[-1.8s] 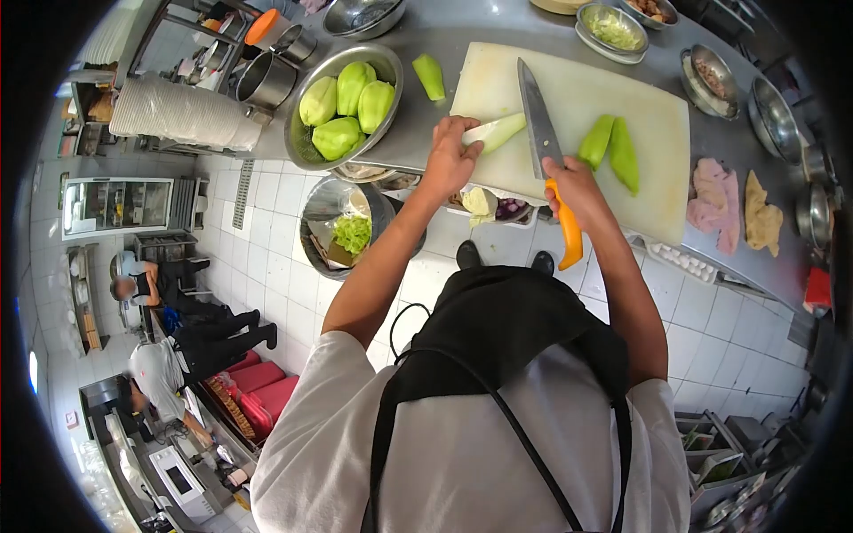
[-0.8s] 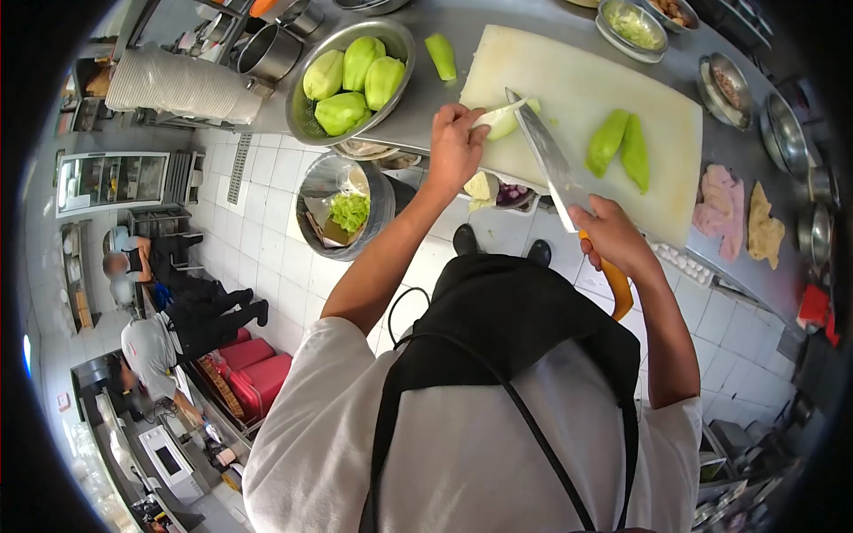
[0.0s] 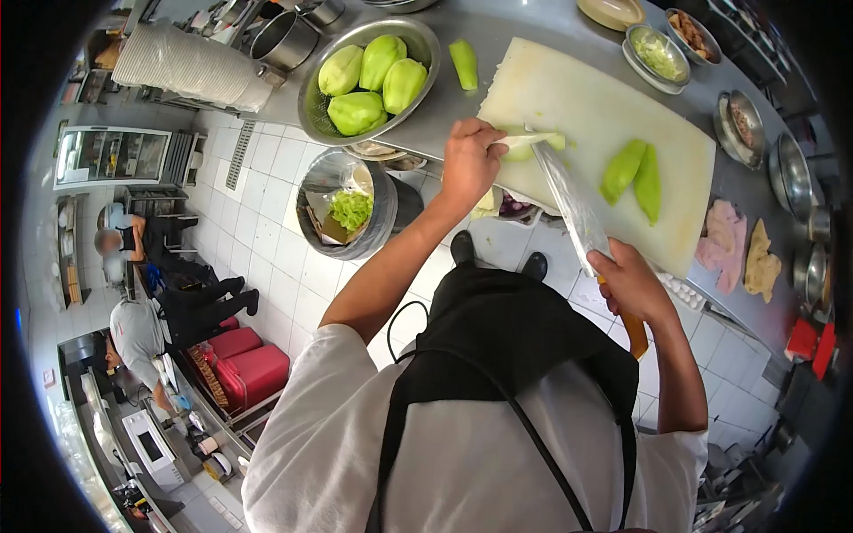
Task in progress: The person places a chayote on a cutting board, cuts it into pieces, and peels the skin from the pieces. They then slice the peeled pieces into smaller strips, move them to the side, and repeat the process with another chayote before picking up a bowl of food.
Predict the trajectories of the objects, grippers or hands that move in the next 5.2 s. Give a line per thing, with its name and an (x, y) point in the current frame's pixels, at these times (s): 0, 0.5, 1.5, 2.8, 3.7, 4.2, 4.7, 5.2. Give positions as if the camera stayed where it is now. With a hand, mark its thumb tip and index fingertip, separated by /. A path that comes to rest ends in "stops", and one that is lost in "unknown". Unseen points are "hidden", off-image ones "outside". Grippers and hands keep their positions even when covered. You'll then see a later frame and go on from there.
orange-handled knife: (592, 243) (590, 242) (584, 252) (573, 250) (565, 240) (553, 237) (570, 242) (558, 234)
green chayote wedge: (529, 145) (533, 148) (540, 148) (545, 144) (531, 133) (523, 121) (545, 124) (538, 121)
pale chayote core strip: hidden hidden hidden (548, 157) (527, 146) (519, 141) (543, 144) (545, 145)
left hand: (502, 149)/(504, 134) (503, 154)/(508, 140) (500, 157)/(506, 147) (494, 160)/(496, 151) (485, 155)/(483, 144) (483, 150)/(477, 141) (500, 148)/(497, 141) (497, 150)/(491, 136)
right hand: (593, 254)/(598, 265) (592, 254)/(593, 256) (583, 257)/(586, 268) (576, 257)/(576, 270) (566, 245)/(566, 255) (551, 240)/(551, 246) (570, 243)/(570, 252) (557, 237)/(558, 249)

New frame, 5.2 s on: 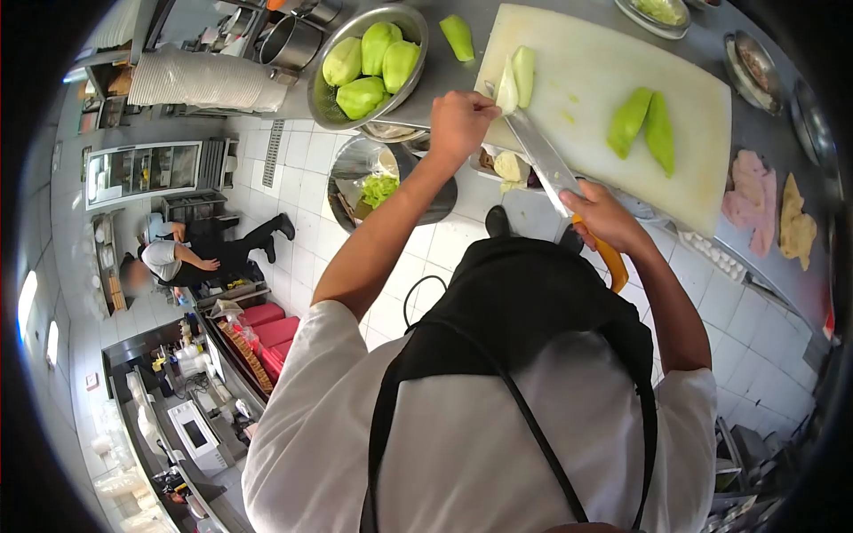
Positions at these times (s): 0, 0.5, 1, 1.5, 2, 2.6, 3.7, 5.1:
orange-handled knife: (565, 191) (589, 175) (588, 175) (580, 173) (621, 184) (616, 170) (670, 210) (642, 205)
green chayote wedge: (522, 76) (525, 72) (513, 79) (498, 77) (503, 60) (488, 77) (488, 25) (476, 11)
green chayote wedge: (628, 121) (628, 121) (628, 121) (628, 121) (628, 121) (628, 121) (628, 121) (573, 86)
pale chayote core strip: (507, 89) (513, 94) (497, 95) (483, 85) (483, 85) (417, 131) hidden hidden
left hand: (492, 112)/(485, 100) (493, 80)/(525, 57) (499, 90)/(513, 64) (489, 95)/(490, 64) (495, 72)/(480, 58) (449, 124)/(448, 120) (484, 43)/(482, 35) (555, 93)/(549, 65)
right hand: (563, 193)/(568, 207) (590, 184)/(603, 187) (598, 192)/(607, 191) (585, 184)/(597, 185) (620, 191)/(628, 207) (618, 187)/(620, 196) (665, 226)/(659, 231) (643, 213)/(640, 227)

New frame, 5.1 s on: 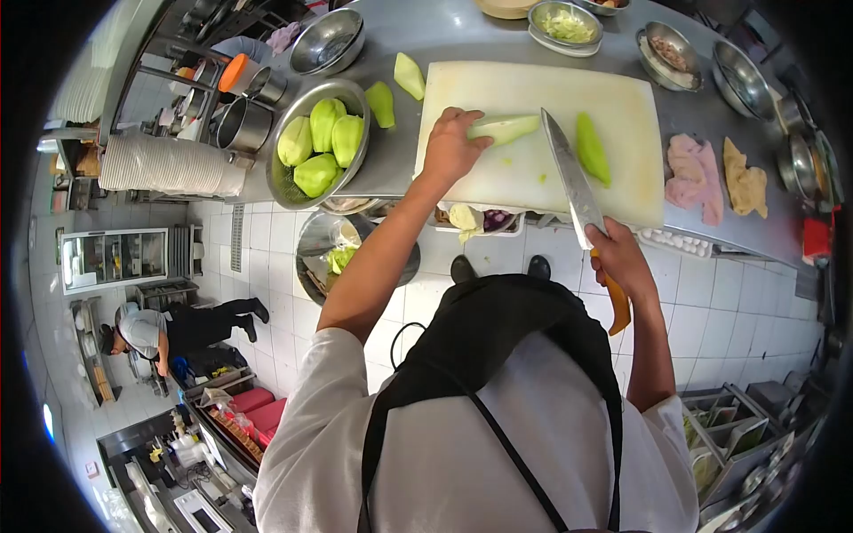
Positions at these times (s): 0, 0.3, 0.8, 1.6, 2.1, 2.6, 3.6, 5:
orange-handled knife: (586, 220) (584, 220) (577, 216) (572, 222) (566, 224) (563, 215) (543, 215) (548, 195)
left hand: (489, 140)/(479, 115) (486, 137)/(489, 120) (486, 135)/(487, 122) (484, 139)/(486, 125) (471, 150)/(473, 139) (468, 147)/(472, 141) (458, 148)/(462, 145) (475, 126)/(478, 109)
right hand: (589, 227)/(590, 241) (586, 225)/(585, 237) (576, 220)/(572, 228) (570, 225)/(567, 229) (569, 233)/(571, 242) (567, 226)/(569, 230) (543, 220)/(546, 227) (555, 208)/(567, 204)

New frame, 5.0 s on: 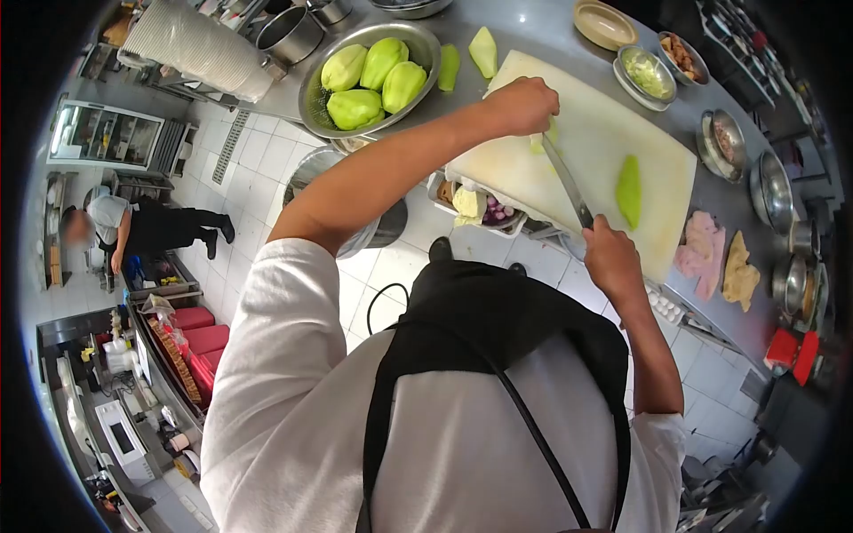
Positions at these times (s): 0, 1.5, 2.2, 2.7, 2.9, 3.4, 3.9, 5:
orange-handled knife: (585, 217) (604, 232) (608, 221) (603, 212) (632, 230) (692, 290) (671, 298) (597, 255)
green chayote wedge: (548, 131) (476, 70) (472, 76) stops
green chayote wedge: (629, 191) (629, 191) (629, 191) (629, 191) (631, 191) (634, 193) (610, 169) (534, 152)
pale chayote core strip: hidden (508, 138) (497, 151) (386, 169) (293, 205) hidden hidden hidden
left hand: (543, 127)/(551, 113) (457, 67)/(461, 68) (486, 161)/(487, 147) (376, 188)/(371, 175) (299, 204)/(274, 195) (627, 242)/(639, 211) (616, 189)/(611, 170) (522, 155)/(524, 139)
right hand: (588, 232)/(597, 232) (600, 244)/(605, 259) (603, 234)/(601, 242) (603, 221)/(600, 231) (628, 237)/(625, 247) (687, 298)/(678, 303) (666, 309)/(658, 316) (598, 266)/(593, 275)

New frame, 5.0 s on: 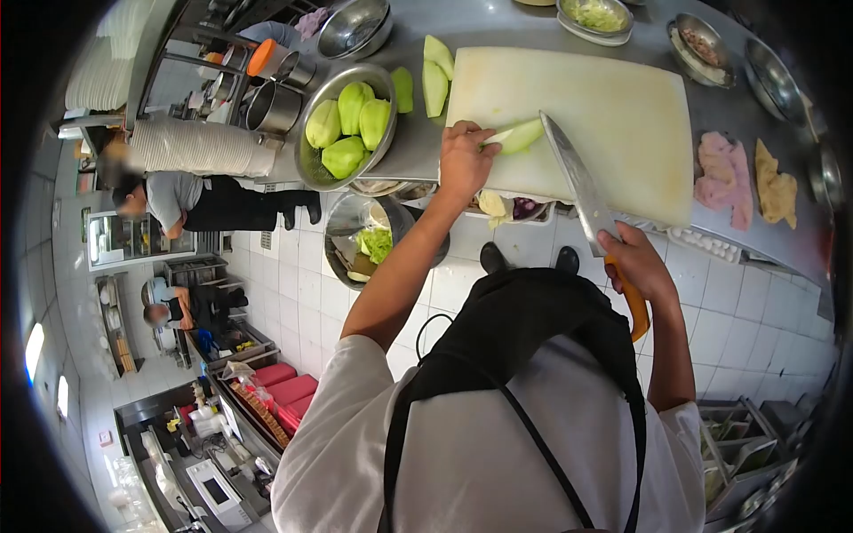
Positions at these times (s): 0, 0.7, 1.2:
orange-handled knife: (597, 221) (590, 218) (578, 219)
right hand: (600, 232)/(601, 243) (592, 229)/(595, 240) (583, 230)/(587, 239)

